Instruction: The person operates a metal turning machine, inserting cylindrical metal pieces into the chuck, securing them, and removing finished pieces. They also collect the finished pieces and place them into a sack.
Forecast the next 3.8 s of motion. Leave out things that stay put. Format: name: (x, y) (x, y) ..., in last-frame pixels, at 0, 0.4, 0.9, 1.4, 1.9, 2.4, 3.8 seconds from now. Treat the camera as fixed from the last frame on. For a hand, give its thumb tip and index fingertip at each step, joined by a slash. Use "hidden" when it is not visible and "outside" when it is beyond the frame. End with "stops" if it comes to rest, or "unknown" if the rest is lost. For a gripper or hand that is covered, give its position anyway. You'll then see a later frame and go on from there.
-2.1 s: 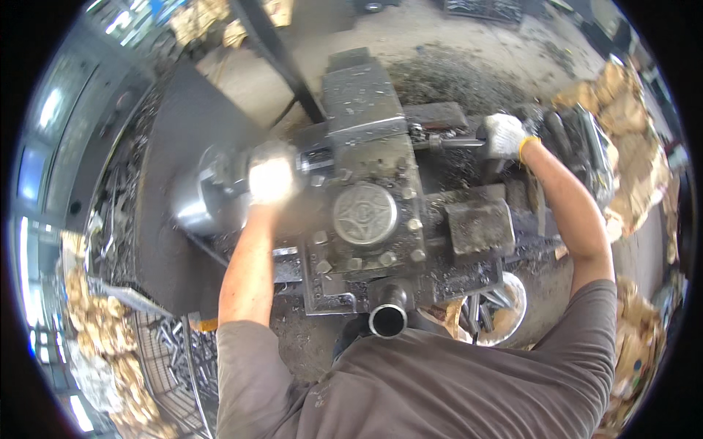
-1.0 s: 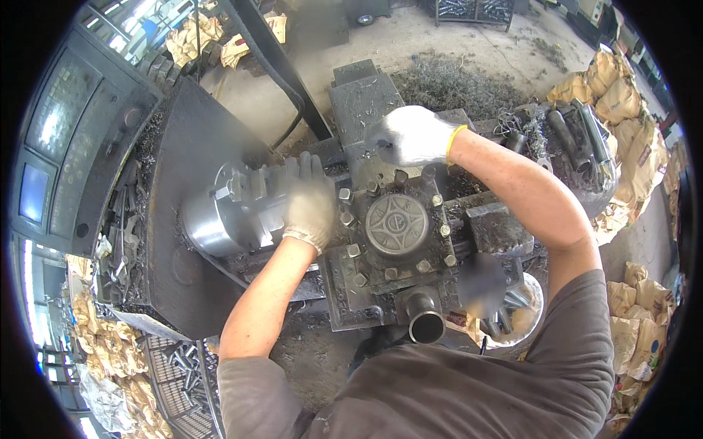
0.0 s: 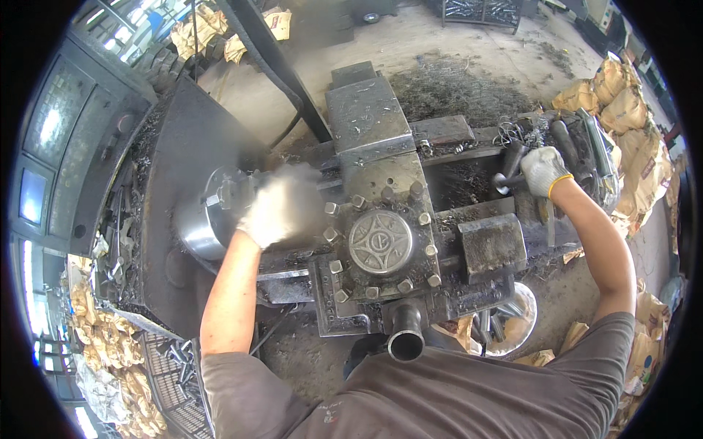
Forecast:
steel plug gauge with handle: (514, 181) (352, 174) (343, 183) hidden hidden hidden hidden
machined steel cylinder: (301, 187) (301, 187) (301, 187) (301, 187) (301, 187) (301, 187) (258, 315)
left hand: (311, 210)/(316, 201) (303, 198)/(298, 183) (308, 193)/(302, 183) (309, 195)/(303, 170) (228, 344)/(222, 344) (244, 302)/(234, 293) (267, 289)/(235, 244)
right hand: (530, 181)/(529, 170) (384, 177)/(390, 170) (375, 186)/(380, 176) (483, 162)/(488, 154) (523, 185)/(522, 183) (420, 155)/(417, 144) (314, 310)/(306, 257)

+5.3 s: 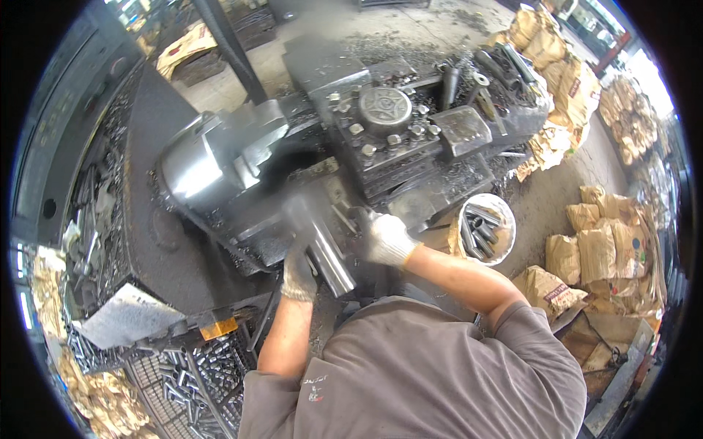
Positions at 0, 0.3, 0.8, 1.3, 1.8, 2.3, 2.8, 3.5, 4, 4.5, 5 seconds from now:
machined steel cylinder: (322, 246) (288, 229) hidden hidden hidden hidden hidden hidden hidden hidden hidden
steel cylinder blank: (354, 217) (323, 205) (284, 63) (269, 117) (272, 115) (262, 116) hidden hidden hidden hidden hidden
paper sack filled with metal cylinders: (475, 230) (475, 230) (475, 230) (475, 230) (475, 230) (475, 230) (475, 230) (459, 230) (471, 233) (470, 231) (474, 224)
left hand: (300, 224)/(321, 221) (251, 215)/(273, 198) (263, 216)/(264, 199) (237, 346)/(241, 337) (228, 349)/(233, 341) (112, 207)/(90, 184) (134, 101)/(105, 83) (432, 212)/(429, 221) (432, 218)/(430, 220) (441, 234)/(437, 234) (458, 234)/(450, 218)
right hand: (358, 240)/(357, 215) (328, 215)/(330, 197) (328, 67)/(316, 56) (308, 133)/(300, 123) (307, 122)/(289, 102) (455, 94)/(448, 83) (525, 245)/(523, 241) (485, 271)/(480, 268) (479, 266)/(475, 267) (473, 235)/(474, 235) (480, 254)/(476, 257)

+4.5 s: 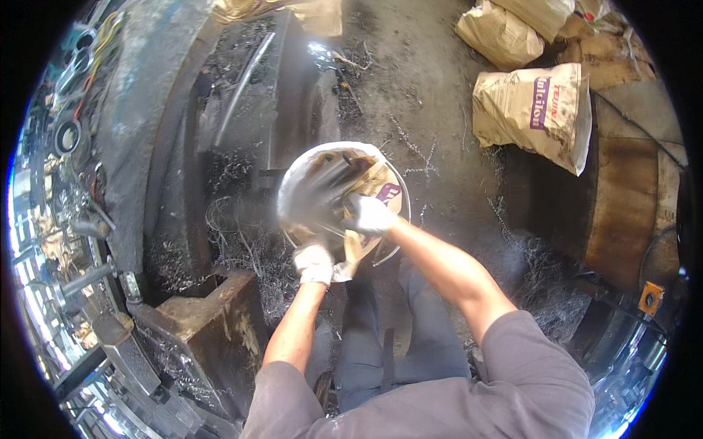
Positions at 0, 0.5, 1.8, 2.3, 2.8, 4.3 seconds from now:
paper sack filled with metal cylinders: (341, 209) (327, 209) (321, 224) (319, 213) (323, 210) (304, 211)
open metal wire hoop: (345, 205) (345, 205) (345, 205) (300, 212) hidden hidden
left hand: (323, 244)/(321, 247) (321, 262)/(292, 259) (346, 274)/(343, 275) (319, 262)/(317, 260) (306, 252)/(313, 261) (316, 277)/(324, 296)
right hand: (346, 219)/(351, 205) (381, 223)/(381, 234) (304, 182)/(307, 175) (356, 221)/(357, 228) unknown

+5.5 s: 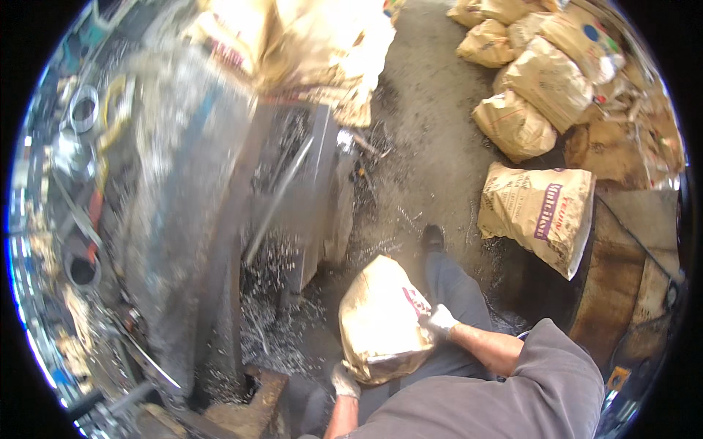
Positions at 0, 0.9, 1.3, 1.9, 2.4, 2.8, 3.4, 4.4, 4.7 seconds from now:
paper sack filled with metal cylinders: (384, 320) (474, 109) (479, 12) outside outside outside outside outside outside
left hand: (340, 360)/(347, 357) (398, 128)/(409, 138) outside outside outside outside outside outside outside
right hand: (418, 316)/(425, 318) (555, 94)/(555, 111) (539, 11)/(534, 14) outside outside outside outside outside outside

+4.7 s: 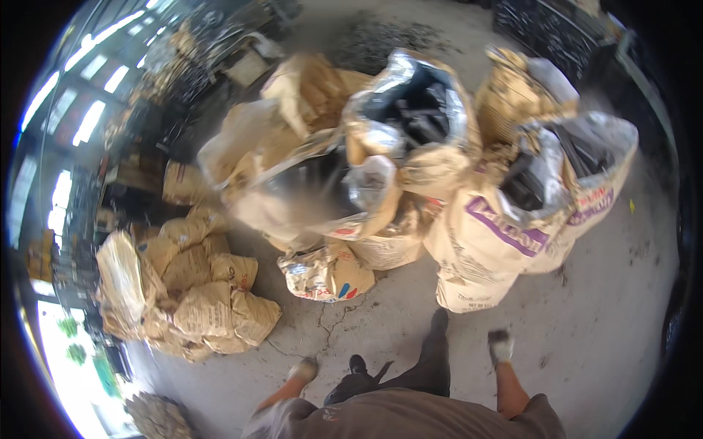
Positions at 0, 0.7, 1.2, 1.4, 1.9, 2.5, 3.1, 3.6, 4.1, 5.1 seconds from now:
empty paper sack with white lining: hidden (260, 118) (260, 118) (260, 118) (276, 120) (148, 81) (153, 103) (165, 91) (180, 80) (187, 87)
left hand: (315, 370)/(311, 369) (260, 336)/(261, 333) (223, 345)/(224, 347) (207, 311)/(208, 313) (187, 232)/(190, 229) (155, 151)/(161, 149) (151, 104)/(151, 108) (156, 101)/(160, 104) (181, 69)/(184, 73) (189, 86)/(195, 89)
right hand: (490, 333)/(491, 334) (346, 303)/(352, 307) (227, 192)/(231, 190) (232, 150)/(241, 148) (281, 129)/(292, 128) (140, 75)/(145, 72) (150, 89)/(155, 90) (160, 77)/(164, 78) (188, 66)/(190, 66) (186, 90)/(188, 91)

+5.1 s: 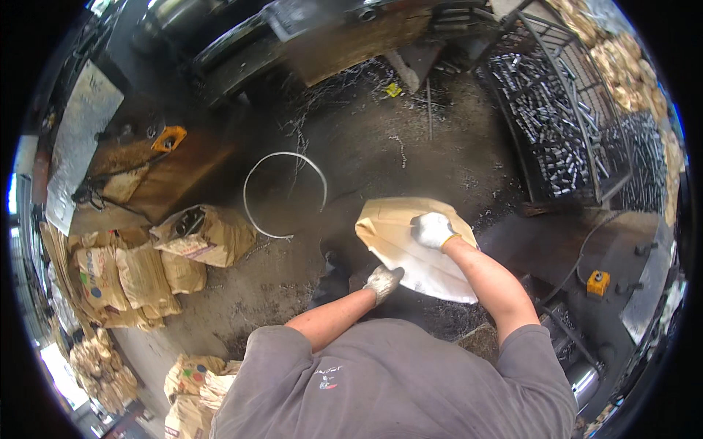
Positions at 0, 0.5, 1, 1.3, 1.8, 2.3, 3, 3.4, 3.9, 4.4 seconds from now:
open metal wire hoop: (285, 195) (285, 195) (285, 195) (270, 177) (285, 173) (307, 191) hidden hidden hidden hidden
empty paper sack with white lining: (417, 247) (327, 240) (306, 207) (284, 193) (286, 180) (307, 197) (294, 178) (302, 190) (295, 201) (302, 212)
left hand: (404, 269)/(394, 274) (310, 234)/(317, 234) (279, 220)/(277, 222) (243, 192)/(238, 197) (246, 188)/(257, 201) (282, 215)/(284, 215) (269, 170)/(264, 170) (270, 174)/(261, 175) (282, 237)/(286, 252) (286, 254)/(286, 255)
right hand: (414, 229)/(414, 229) (323, 221)/(333, 224) (324, 162)/(331, 165) (306, 149)/(311, 143) (284, 136)/(302, 138) (297, 151)/(310, 151) (318, 194)/(317, 193) (356, 227)/(353, 224) (341, 237)/(331, 237) (352, 251)/(333, 252)

